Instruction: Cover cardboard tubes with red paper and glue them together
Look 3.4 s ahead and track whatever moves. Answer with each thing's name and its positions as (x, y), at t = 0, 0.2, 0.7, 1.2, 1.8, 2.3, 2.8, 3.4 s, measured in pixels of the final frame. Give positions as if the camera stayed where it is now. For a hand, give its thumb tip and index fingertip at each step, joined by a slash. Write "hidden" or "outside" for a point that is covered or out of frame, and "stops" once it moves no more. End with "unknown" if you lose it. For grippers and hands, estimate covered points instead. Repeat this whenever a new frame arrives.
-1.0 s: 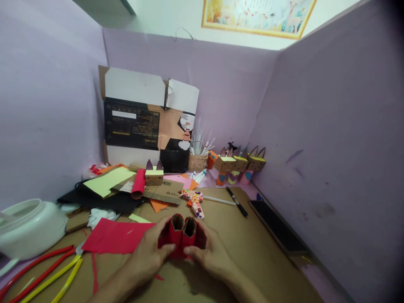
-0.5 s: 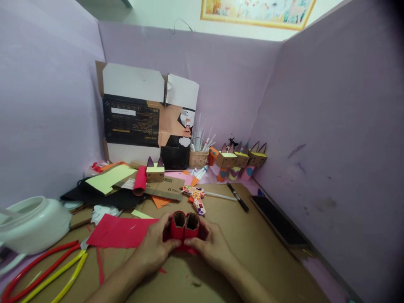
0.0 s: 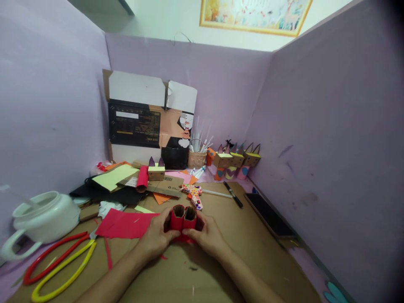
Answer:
red paper-covered cardboard tube: (177, 220) (178, 220) (177, 221) (173, 211) (181, 221) (182, 220) (181, 218) (186, 224)
red paper-covered cardboard tube: (189, 221) (190, 222) (189, 223) (198, 214) (193, 222) (196, 222) (206, 211) (214, 206)
left hand: (179, 231)/(181, 208) (180, 231)/(183, 210) (182, 234)/(185, 211) (175, 209)/(175, 212) (185, 216)/(186, 222) (187, 222)/(190, 212) (184, 218)/(186, 206) (185, 219)/(191, 228)
right hand: (183, 232)/(182, 217) (183, 233)/(182, 216) (183, 234)/(183, 218) (198, 207)/(193, 214) (189, 212)/(186, 218) (191, 217)/(185, 212) (201, 206)/(200, 199) (200, 217)/(194, 207)

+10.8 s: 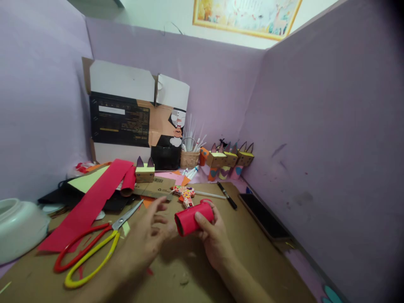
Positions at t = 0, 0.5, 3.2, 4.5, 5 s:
red paper-covered cardboard tube: (193, 219) (174, 224) (189, 252) (187, 253) (186, 246)
scissors with red and yellow handles: (105, 237) (105, 237) (134, 263) (138, 264) (139, 265)
left hand: (169, 221)/(163, 200) (168, 224)/(172, 213) (128, 269)/(148, 247) (121, 258)/(148, 245) (121, 266)/(145, 250)
right hand: (196, 214)/(203, 204) (192, 233)/(196, 200) (184, 259)/(177, 246) (176, 262)/(175, 249) (174, 254)/(173, 242)

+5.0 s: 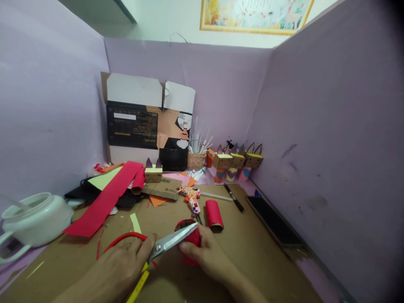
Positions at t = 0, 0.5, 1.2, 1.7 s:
red paper-covered cardboard tube: (189, 241) (190, 229) (191, 226) (194, 227)
scissors with red and yellow handles: (146, 255) (139, 238) (172, 224) (148, 244)
left hand: (131, 254)/(152, 243) (155, 228)/(157, 221) (178, 226)/(176, 212) (137, 250)/(157, 229)
right hand: (177, 246)/(177, 236) (180, 237)/(181, 228) (185, 238)/(191, 205) (181, 241)/(183, 218)

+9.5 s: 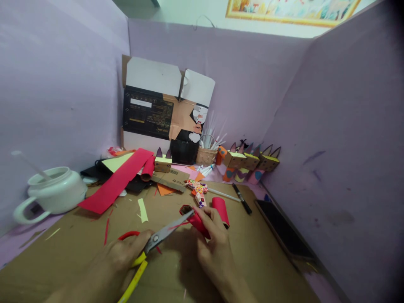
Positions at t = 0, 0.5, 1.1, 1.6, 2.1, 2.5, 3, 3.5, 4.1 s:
red paper-covered cardboard tube: (197, 221) (195, 221) (194, 223) (194, 219) (196, 218) (202, 211) (180, 228) (194, 214) (188, 213)
scissors with red and yellow handles: (144, 249) (126, 216) (131, 208) (127, 209) stops
left hand: (134, 259)/(155, 240) (128, 215)/(134, 208) (135, 208)/(142, 194) (199, 224)/(204, 203) (198, 230)/(201, 211) (171, 190)/(177, 187) (169, 190)/(181, 190) (185, 218)/(183, 195) (182, 218)/(180, 199)
right hand: (198, 231)/(188, 209) (191, 230)/(191, 208) (191, 233)/(189, 214) (198, 224)/(193, 204) (196, 218)/(196, 207) (208, 207)/(206, 202) (184, 230)/(187, 209) (195, 223)/(205, 210) (197, 222)/(200, 202)

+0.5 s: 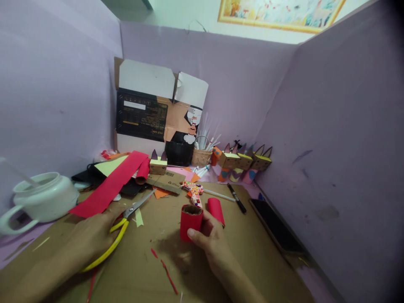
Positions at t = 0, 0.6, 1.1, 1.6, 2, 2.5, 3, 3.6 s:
red paper-covered cardboard tube: (191, 223) (190, 225) (189, 221) (192, 220) (198, 213) (175, 230) (189, 216) (183, 215)
scissors with red and yellow handles: (121, 221) (126, 212) (122, 213) stops
left hand: (123, 220)/(129, 213) (130, 213)/(137, 197) (194, 226)/(199, 205) (194, 231)/(197, 212) (166, 193)/(172, 189) (164, 193)/(176, 192) (180, 221)/(178, 198) (177, 221)/(176, 201)
right hand: (187, 233)/(187, 210) (187, 235)/(185, 216) (193, 226)/(188, 206) (192, 220)/(191, 209) (203, 208)/(201, 203) (180, 232)/(183, 211) (190, 225)/(201, 211) (192, 224)/(195, 204)

